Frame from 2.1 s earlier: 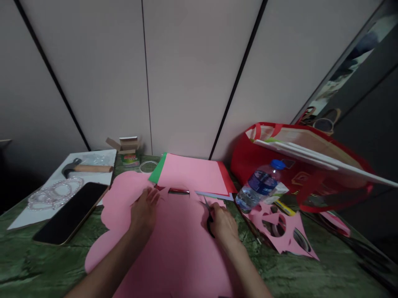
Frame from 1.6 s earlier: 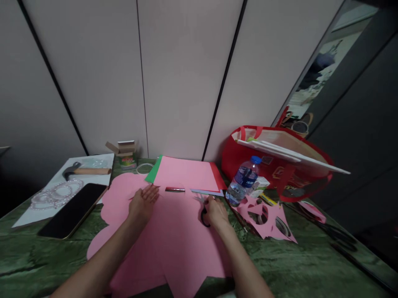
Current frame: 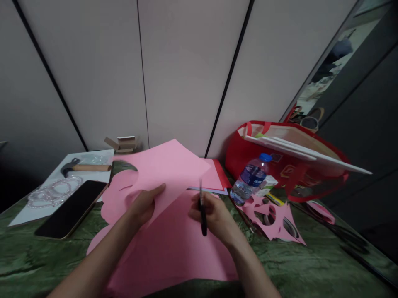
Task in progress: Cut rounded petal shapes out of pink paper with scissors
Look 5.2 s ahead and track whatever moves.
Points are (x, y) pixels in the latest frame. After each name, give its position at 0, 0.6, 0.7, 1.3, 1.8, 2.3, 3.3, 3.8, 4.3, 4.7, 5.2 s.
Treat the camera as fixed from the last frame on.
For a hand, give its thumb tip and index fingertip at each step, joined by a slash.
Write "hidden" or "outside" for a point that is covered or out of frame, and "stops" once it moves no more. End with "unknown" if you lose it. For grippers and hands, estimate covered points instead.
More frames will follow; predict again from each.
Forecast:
black-handled scissors: (203, 211) (189, 209) (191, 207) (192, 209) stops
pink paper sheet with cutouts: (162, 182) (162, 188) (162, 189) (165, 183) (166, 183) (168, 184) stops
right hand: (186, 211)/(193, 202) (177, 207)/(178, 207) (179, 204)/(180, 207) (178, 210)/(182, 209) (179, 211)/(184, 211) (179, 210)/(184, 201) (181, 204)/(184, 205) (180, 207)/(185, 201) (181, 205)/(186, 203) (181, 205)/(185, 205) (179, 207)/(183, 206)

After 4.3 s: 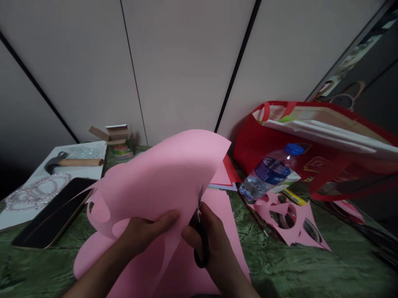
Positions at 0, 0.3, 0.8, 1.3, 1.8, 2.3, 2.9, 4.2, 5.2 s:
left hand: (174, 209)/(171, 211) (174, 209)/(173, 209) (172, 207)/(170, 214) (171, 208)/(169, 208) (169, 205)/(168, 211) (169, 201)/(166, 201) (167, 199)/(162, 199) (175, 207)/(171, 221) (169, 208)/(162, 213)
right hand: (179, 225)/(186, 216) (180, 224)/(185, 218) (178, 225)/(183, 218) (176, 227)/(185, 223) (176, 227)/(185, 221) (176, 229)/(185, 223) (175, 230)/(185, 226) (176, 230)/(188, 221) (174, 236)/(185, 223)

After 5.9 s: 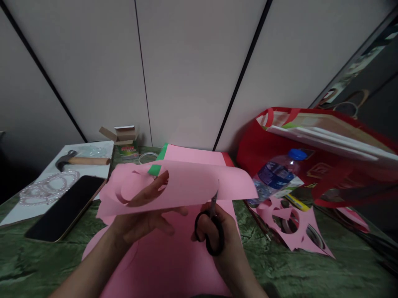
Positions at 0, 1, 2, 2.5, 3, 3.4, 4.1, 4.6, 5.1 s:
black-handled scissors: (212, 216) (201, 223) (207, 221) stops
left hand: (164, 198)/(174, 183) (179, 189)/(177, 191) (181, 200)/(178, 205) (179, 203)/(174, 212) (178, 205)/(176, 209) (182, 204)/(176, 212) (177, 203)/(171, 210) (177, 203)/(172, 214) (174, 203)/(169, 215)
right hand: (197, 216)/(202, 216) (180, 227)/(190, 221) (189, 218)/(190, 218) (188, 220)/(192, 222) (189, 225)/(197, 223) (189, 224)/(196, 224) (186, 226)/(196, 224) (186, 225)/(196, 226) (187, 224)/(194, 227)

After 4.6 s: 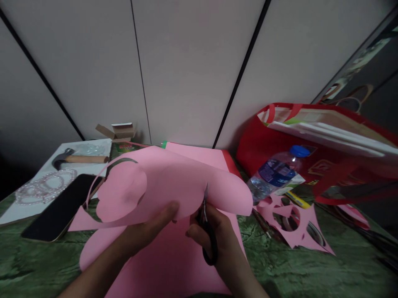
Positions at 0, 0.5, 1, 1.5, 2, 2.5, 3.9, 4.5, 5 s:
black-handled scissors: (206, 223) (206, 223) (206, 223) (207, 222) (206, 222) (205, 223) (200, 227) stops
left hand: (175, 202)/(170, 213) (173, 201)/(168, 214) (174, 203)/(171, 212) (176, 202)/(169, 214) (172, 203)/(167, 215) (169, 200)/(164, 211) (181, 209)/(177, 228) (179, 209)/(173, 228) (179, 209)/(171, 228)
right hand: (185, 225)/(195, 225) (186, 224)/(193, 227) (186, 227)/(193, 225) (186, 226)/(194, 223) (185, 229)/(195, 227) (184, 228)/(194, 230) (179, 234)/(185, 228) (178, 233)/(190, 231) (178, 234)/(188, 230)

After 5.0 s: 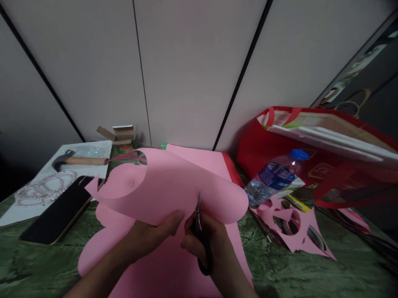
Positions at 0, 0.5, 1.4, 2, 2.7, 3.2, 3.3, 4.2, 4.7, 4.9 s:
pink paper sheet with cutouts: (177, 187) (177, 187) (180, 186) (182, 187) (183, 188) (183, 187) (182, 188) (186, 187) (188, 188) (194, 186)
left hand: (179, 212)/(172, 232) (179, 213)/(172, 233) (178, 207)/(174, 218) (179, 207)/(175, 221) (182, 212)/(177, 229) (180, 212)/(174, 229) (179, 212)/(172, 229) (177, 210)/(168, 229) (183, 213)/(183, 222) (185, 215)/(185, 231)
right hand: (179, 238)/(188, 234) (180, 239)/(190, 235) (177, 238)/(189, 241) (176, 244)/(183, 227) (179, 245)/(187, 234) (179, 243)/(189, 239) (178, 242)/(189, 239) (175, 241)/(188, 241) (175, 245)/(186, 237) (178, 246)/(184, 233)

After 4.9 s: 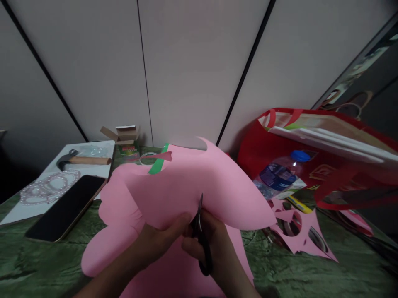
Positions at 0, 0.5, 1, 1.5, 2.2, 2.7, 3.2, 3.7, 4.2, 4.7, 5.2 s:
left hand: (187, 213)/(187, 230) (188, 213)/(187, 232) (188, 213)/(188, 229) (185, 213)/(180, 229) (180, 212)/(175, 227) (180, 211)/(175, 227) (186, 211)/(182, 225) (188, 213)/(182, 227) (184, 213)/(180, 217) (183, 211)/(178, 216) (179, 206)/(173, 214)
right hand: (180, 243)/(186, 231) (179, 246)/(188, 232) (181, 244)/(188, 232) (179, 243)/(189, 233) (179, 245)/(190, 237) (181, 243)/(190, 245) (181, 240)/(189, 234) (181, 242)/(191, 230) (181, 239)/(194, 232) (182, 238)/(193, 234) (182, 237)/(194, 236)

